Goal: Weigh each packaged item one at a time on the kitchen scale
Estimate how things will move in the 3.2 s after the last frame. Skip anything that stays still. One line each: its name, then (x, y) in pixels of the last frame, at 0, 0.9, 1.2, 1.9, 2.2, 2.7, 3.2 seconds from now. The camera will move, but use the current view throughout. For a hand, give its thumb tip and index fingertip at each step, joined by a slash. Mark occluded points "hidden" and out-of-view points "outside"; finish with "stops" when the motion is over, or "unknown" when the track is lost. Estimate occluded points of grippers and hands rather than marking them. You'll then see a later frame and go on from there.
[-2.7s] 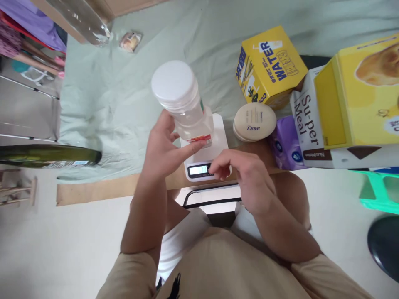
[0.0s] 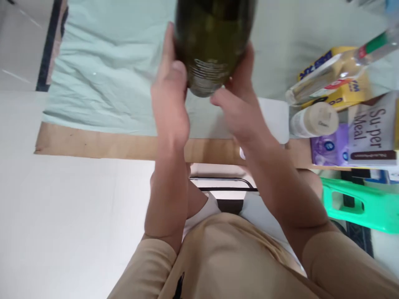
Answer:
dark green pump bottle: (212, 42) (329, 82) stops
right hand: (208, 93)/(225, 30) (297, 122)/(320, 87) unknown

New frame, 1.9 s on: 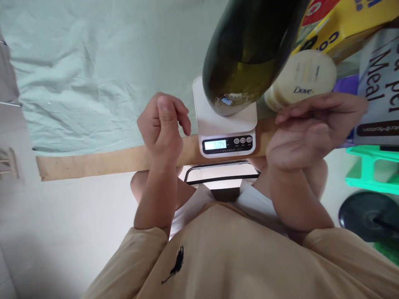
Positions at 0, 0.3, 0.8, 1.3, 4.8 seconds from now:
left hand: (161, 92)/(186, 112) (184, 108)/(185, 122) (179, 99)/(193, 123) (167, 104)/(155, 129) (323, 92)/(268, 135)

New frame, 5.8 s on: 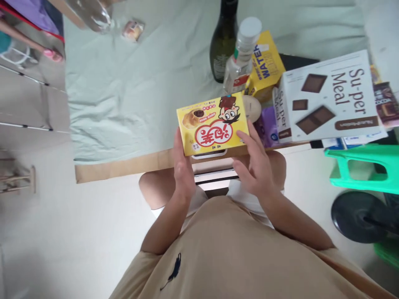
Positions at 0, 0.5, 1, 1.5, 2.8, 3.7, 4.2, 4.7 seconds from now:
yellow cream puff snack box: (213, 125) (205, 120) (205, 119) (205, 119) (181, 128) (130, 159) stops
left hand: (182, 159)/(181, 123) (177, 139)/(180, 121) (166, 163)/(166, 144) (182, 182)/(184, 161) unknown
right hand: (235, 161)/(238, 129) (219, 144)/(219, 124) (240, 162)/(238, 146) (246, 179)/(241, 165) (198, 164)/(202, 137) (151, 186)/(147, 166) (156, 191)/(151, 171) (303, 180)/(294, 168)

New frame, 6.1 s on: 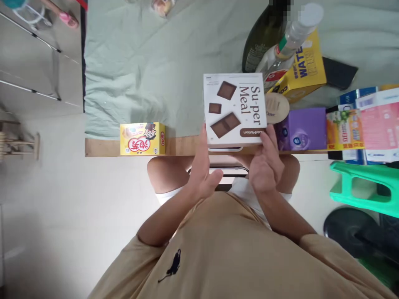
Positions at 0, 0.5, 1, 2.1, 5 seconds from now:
white Su-per Meal box: (235, 109) (226, 106) (227, 105) (227, 105) (131, 130)
left hand: (219, 174)/(210, 124) (206, 153)/(205, 124) (179, 141)/(186, 144) (190, 137)/(192, 122) (106, 155)/(111, 142)

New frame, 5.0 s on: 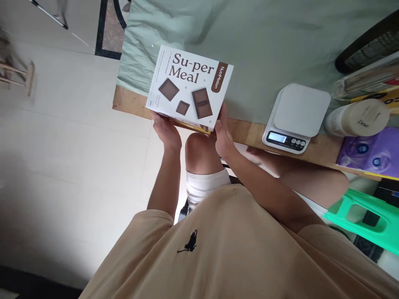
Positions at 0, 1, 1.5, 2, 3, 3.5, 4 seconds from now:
white Su-per Meal box: (190, 88) (191, 87) (189, 89) (187, 90) (182, 83) stops
purple tissue pack: (371, 151) (371, 151) (371, 151) (371, 151) (371, 151) (371, 151) (377, 144)
right hand: (216, 120)/(221, 99) (206, 130)/(211, 127) (207, 129)/(215, 130) (210, 120)/(219, 126) (322, 182)/(298, 179) (381, 186)/(376, 182) (381, 186)/(382, 174)

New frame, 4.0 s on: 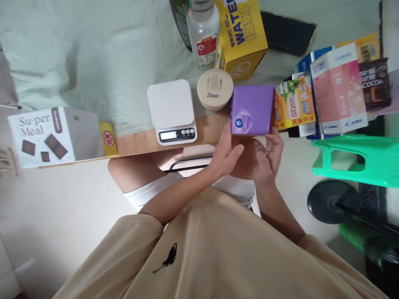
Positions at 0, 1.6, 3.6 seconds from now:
purple tissue pack: (252, 110) (151, 100) (120, 113)
left hand: (241, 147)/(235, 116) (137, 161)/(146, 153) (125, 161)/(125, 130)
right hand: (257, 153)/(262, 139) (186, 162)/(187, 155) (158, 151)/(163, 121)

